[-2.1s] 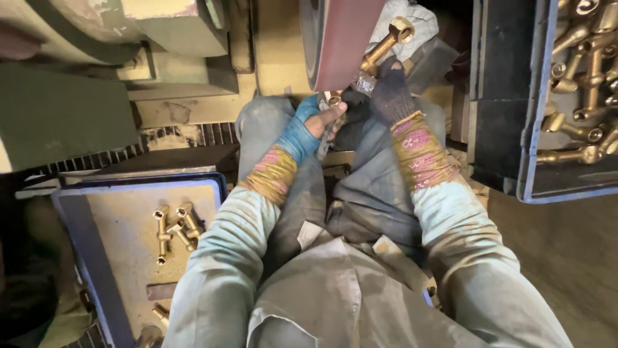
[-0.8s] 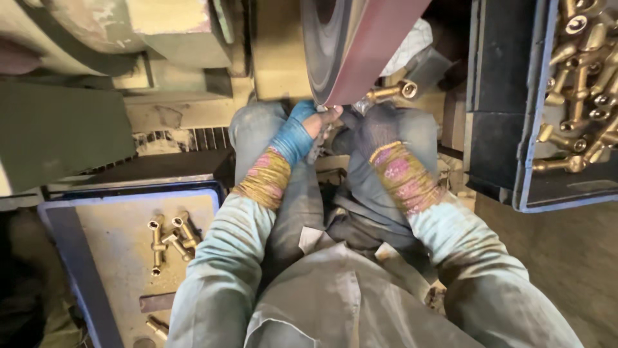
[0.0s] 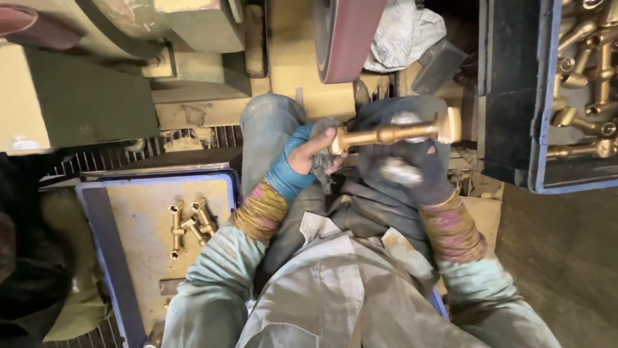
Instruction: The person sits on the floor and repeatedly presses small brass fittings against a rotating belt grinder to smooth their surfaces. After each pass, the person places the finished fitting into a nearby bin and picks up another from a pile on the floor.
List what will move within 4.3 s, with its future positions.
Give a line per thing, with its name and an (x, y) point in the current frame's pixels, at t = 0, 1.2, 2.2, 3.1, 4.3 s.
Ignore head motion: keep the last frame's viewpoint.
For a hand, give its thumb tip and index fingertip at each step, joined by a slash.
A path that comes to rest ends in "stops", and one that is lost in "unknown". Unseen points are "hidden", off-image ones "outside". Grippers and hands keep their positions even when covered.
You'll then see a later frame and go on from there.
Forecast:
brass pipe fitting: (390, 133) hidden (390, 96) (376, 53) (380, 78)
small grey rag: (325, 155) (338, 127) (333, 101) (339, 127) (332, 123)
left hand: (330, 130)/(344, 142) (356, 94)/(354, 98) (353, 121)/(336, 92) (356, 97)/(350, 104) (352, 97)/(346, 110)
right hand: (385, 166)/(387, 127) (354, 62)/(368, 50) (367, 123)/(380, 109) (369, 74)/(378, 64) (367, 108)/(373, 95)

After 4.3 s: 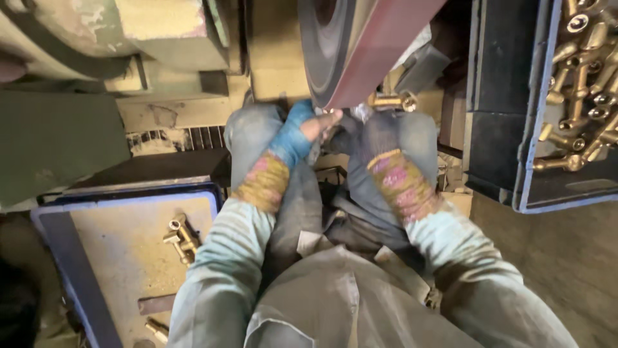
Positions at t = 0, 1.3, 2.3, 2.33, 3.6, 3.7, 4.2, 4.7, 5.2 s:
brass pipe fitting: (371, 102) (189, 249) hidden hidden (195, 229) stops
brass pipe fitting: (554, 164) hidden (485, 166) (484, 164) (344, 242) (333, 223) (332, 174) (328, 169) (324, 160)
small grey rag: (319, 141) (154, 235) (205, 169) (207, 168) (316, 184) (305, 175) (310, 142) (311, 133) (311, 126)
left hand: (339, 115)/(333, 126) (176, 228)/(168, 238) (221, 173)/(211, 161) (222, 173)/(211, 161) (338, 214)/(334, 181) (335, 201)/(323, 170) (322, 151)/(320, 130) (323, 136)/(327, 121) (323, 128)/(323, 115)
right hand: (356, 126)/(362, 112) (364, 182)/(375, 171) (487, 180)/(486, 162) (488, 181)/(488, 164) (334, 225)/(330, 197) (328, 223)/(323, 195) (330, 167)/(327, 146) (319, 171)/(310, 154) (312, 165)/(301, 151)

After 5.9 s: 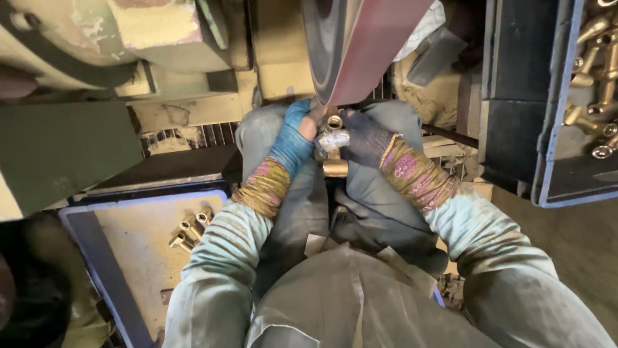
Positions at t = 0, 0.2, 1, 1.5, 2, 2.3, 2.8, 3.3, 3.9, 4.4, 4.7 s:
brass pipe fitting: (334, 128) (333, 122) (330, 144) (333, 116) (342, 180) (340, 171) (332, 141) (332, 119) (329, 139) (335, 125) (335, 131)
small grey rag: (318, 118) (316, 117) (311, 115) (310, 132) (309, 153) (303, 152) (306, 111) (309, 110) (312, 109) (314, 112) (316, 113)
left hand: (326, 105)/(333, 104) (323, 104)/(331, 100) (322, 118)/(321, 105) (321, 100)/(327, 100) (332, 173)/(325, 143) (329, 165)/(313, 136) (319, 107)/(321, 104) (324, 112)/(328, 108) (326, 115)/(327, 103) (323, 107)/(326, 107) (326, 105)/(330, 104)
right hand: (338, 150)/(323, 142) (335, 149)/(325, 135) (321, 158)/(318, 147) (322, 124)/(319, 122) (356, 163)/(355, 145) (347, 166)/(345, 147) (325, 152)/(319, 134) (320, 122)/(321, 126) (315, 159)/(313, 129) (324, 127)/(317, 121) (325, 143)/(318, 119)

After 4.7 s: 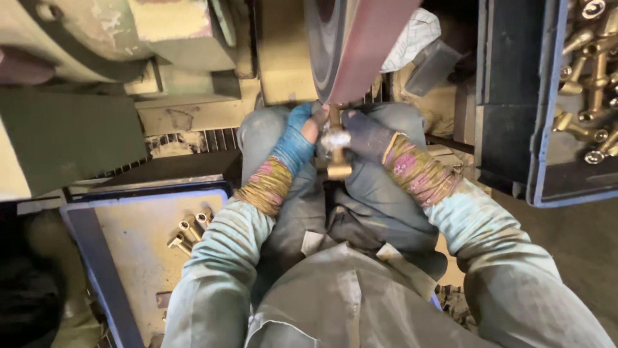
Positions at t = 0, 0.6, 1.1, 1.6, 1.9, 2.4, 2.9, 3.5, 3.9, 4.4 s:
brass pipe fitting: (336, 132) (343, 181) (335, 177) (330, 142) (340, 142) (330, 138) (334, 123) (333, 129) stops
small grey rag: (318, 116) (283, 163) (310, 146) (312, 110) (319, 117) (315, 109) stops
left hand: (327, 108)/(332, 107) (294, 172)/(300, 150) (328, 165)/(321, 133) (324, 113)/(325, 103) (331, 124)/(334, 104) (326, 113)/(327, 106) (327, 108)/(333, 103) (325, 113)/(321, 103) (321, 109)/(324, 110) (324, 105)/(327, 107)
right hand: (326, 142)/(320, 120) (335, 218)/(346, 172) (326, 200)/(325, 155) (315, 157)/(316, 130) (335, 151)/(334, 126) (317, 147)/(315, 128) (325, 136)/(321, 127) (321, 144)/(320, 126) (322, 146)/(320, 126) (318, 139)/(319, 120)

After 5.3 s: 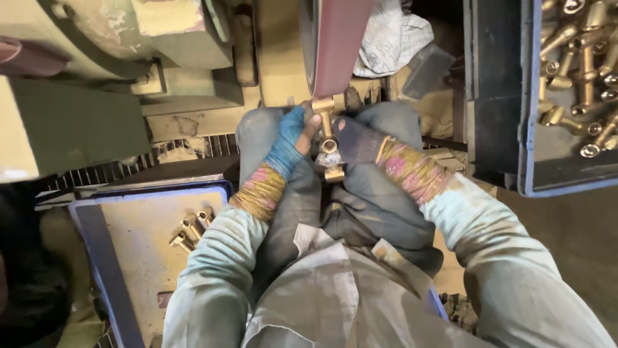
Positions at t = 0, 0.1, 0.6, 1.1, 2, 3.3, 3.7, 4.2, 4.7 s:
brass pipe fitting: (329, 143) (330, 136) (336, 117) (330, 138) (337, 119) (370, 78) (376, 74) (376, 98) (382, 131)
small grey rag: (308, 115) (309, 108) (311, 111) (314, 114) hidden (330, 144) (331, 138) (323, 145) (322, 147)
left hand: (319, 113)/(319, 96) (319, 109)/(322, 106) (318, 101)/(325, 101) (324, 119)/(325, 106) (328, 109)/(336, 108) (341, 109)/(339, 119) (345, 105)/(341, 115) (344, 113)/(341, 116) (332, 132)/(337, 130)
right hand: (326, 150)/(325, 141) (325, 152)/(325, 144) (324, 122)/(321, 117) (322, 150)/(320, 137) (327, 135)/(322, 132) (351, 77)/(359, 60) (356, 89)/(365, 71) (357, 113)/(364, 97) (376, 140)/(382, 119)

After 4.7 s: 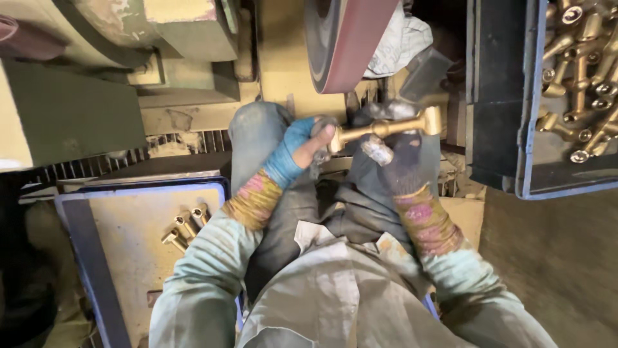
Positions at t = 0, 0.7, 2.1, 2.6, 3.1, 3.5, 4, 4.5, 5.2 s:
brass pipe fitting: (382, 129) (372, 75) (369, 188) (416, 139) (371, 70) (382, 68) (385, 81) (387, 92) (375, 68)
small grey rag: (322, 143) (331, 136) (339, 142) (352, 150) (334, 134) (342, 127) (337, 136) (331, 141) (336, 134)
left hand: (332, 128)/(336, 127) (343, 107)/(339, 113) (349, 165)/(343, 141) (360, 128)/(371, 138) (353, 111)/(347, 110) (359, 98)/(352, 102) (359, 100)/(352, 102) (363, 108)/(354, 102) (356, 111)/(351, 96)
right hand: (376, 138)/(382, 117) (352, 71)/(357, 54) (362, 119)/(362, 101) (385, 139)/(384, 122) (374, 86)/(386, 74) (361, 73)/(378, 64) (367, 103)/(382, 94) (370, 111)/(383, 102) (373, 80)/(384, 70)

